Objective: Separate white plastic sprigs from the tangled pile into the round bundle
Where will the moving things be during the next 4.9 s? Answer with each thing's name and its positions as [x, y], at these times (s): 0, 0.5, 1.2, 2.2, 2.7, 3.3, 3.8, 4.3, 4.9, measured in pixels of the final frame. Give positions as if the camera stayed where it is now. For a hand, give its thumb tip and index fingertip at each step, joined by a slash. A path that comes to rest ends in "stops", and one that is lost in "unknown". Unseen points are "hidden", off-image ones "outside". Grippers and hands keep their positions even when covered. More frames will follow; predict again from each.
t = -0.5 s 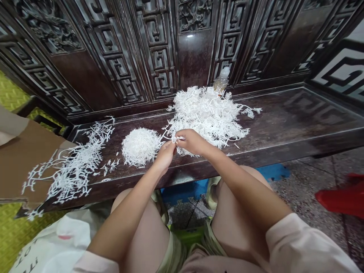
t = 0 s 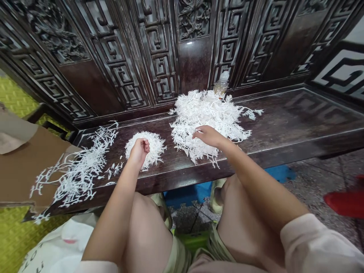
white plastic branched sprig: [199, 149] [197, 151] [194, 153] [188, 154] [199, 146] [189, 153] [189, 152] [188, 153] [194, 154]
left hand: [145, 140]/[146, 143] [141, 141]/[143, 141] [143, 141]/[143, 139] [176, 146]/[175, 152] [175, 147]/[174, 154] [145, 147]/[144, 144] [177, 148]/[177, 155] [178, 147]/[176, 152] [180, 149]/[177, 156]
right hand: [195, 133]/[194, 137] [190, 137]/[191, 141] [185, 140]/[185, 144] [177, 141]/[179, 147] [194, 126]/[193, 128] [179, 141]/[180, 146] [179, 141]/[181, 147] [177, 143]/[179, 148] [189, 130]/[188, 132]

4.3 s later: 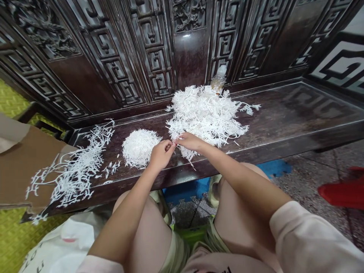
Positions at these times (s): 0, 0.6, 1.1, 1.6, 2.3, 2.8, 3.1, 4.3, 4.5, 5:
white plastic branched sprig: [185, 150] [192, 151] [180, 153] [171, 151] [172, 151] [177, 144] [190, 141] [178, 154] [179, 153] [178, 150]
left hand: [175, 145]/[173, 149] [177, 146]/[174, 154] [137, 138]/[137, 139] [165, 136]/[168, 139] [171, 141]/[174, 143] [172, 140]/[172, 147] [177, 146]/[174, 155] [167, 140]/[168, 148] [172, 143]/[170, 151] [177, 145]/[173, 156]
right hand: [174, 140]/[176, 145] [186, 127]/[186, 130] [177, 133]/[175, 137] [171, 142]/[170, 144] [169, 141]/[172, 144] [170, 137]/[173, 142] [186, 124]/[185, 130] [170, 143]/[172, 148] [171, 143]/[173, 148] [183, 134]/[180, 137]

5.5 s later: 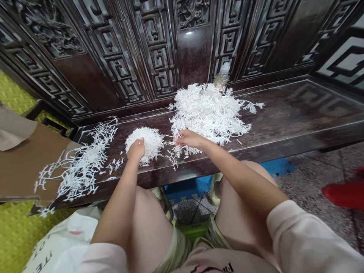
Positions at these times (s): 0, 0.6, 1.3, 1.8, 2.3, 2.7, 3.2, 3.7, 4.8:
white plastic branched sprig: [176, 151] [176, 151] [176, 152] [179, 152] [181, 149] [180, 150] [178, 152] [180, 150] [180, 144]
left hand: [144, 137]/[145, 143] [151, 139]/[151, 139] [153, 136]/[152, 135] [179, 145]/[174, 151] [183, 145]/[180, 153] [144, 138]/[144, 141] [141, 140]/[139, 141] [176, 143]/[175, 147] [164, 138]/[163, 144]
right hand: [175, 139]/[176, 142] [177, 138]/[180, 142] [176, 140]/[178, 143] [175, 138]/[177, 142] [183, 131]/[182, 135] [178, 135]/[182, 140] [177, 140]/[178, 144] [176, 137]/[178, 141] [188, 123]/[190, 128]

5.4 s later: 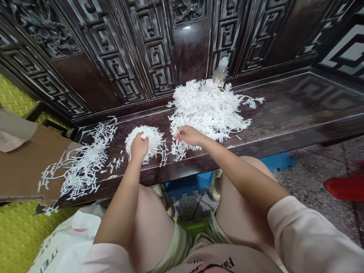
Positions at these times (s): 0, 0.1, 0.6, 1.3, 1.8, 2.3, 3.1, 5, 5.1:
left hand: [149, 137]/[145, 134] [158, 137]/[160, 135] [176, 139]/[175, 147] [177, 137]/[176, 146] [145, 137]/[146, 135] [160, 134]/[164, 132] [176, 140]/[178, 141] unknown
right hand: [174, 135]/[177, 140] [173, 133]/[176, 139] [175, 129]/[177, 135] [178, 126]/[180, 132] [175, 129]/[181, 135] [175, 129]/[182, 135] [177, 126]/[180, 133] [176, 130]/[178, 136] [176, 130]/[178, 137]

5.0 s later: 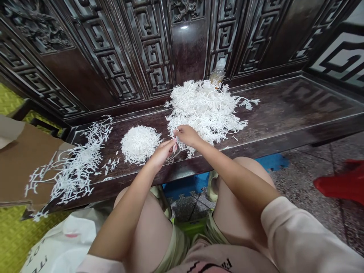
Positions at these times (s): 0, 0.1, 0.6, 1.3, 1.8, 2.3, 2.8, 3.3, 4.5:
right hand: [174, 131]/[176, 137] [174, 131]/[176, 137] [183, 128]/[184, 133] [176, 135]/[176, 137] [173, 133]/[178, 135] [185, 122]/[185, 126] [173, 130]/[175, 136] [172, 132]/[174, 135] [174, 127]/[176, 134]

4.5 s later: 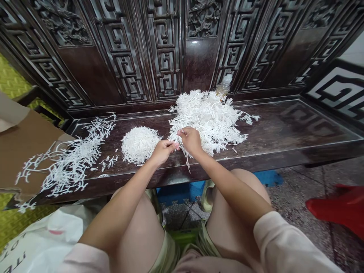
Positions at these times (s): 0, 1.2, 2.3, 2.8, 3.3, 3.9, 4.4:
left hand: [179, 143]/[177, 150] [160, 144]/[161, 139] [180, 143]/[178, 153] [183, 146]/[182, 155] [147, 137]/[148, 143] [141, 136]/[134, 135] [142, 138]/[136, 134]

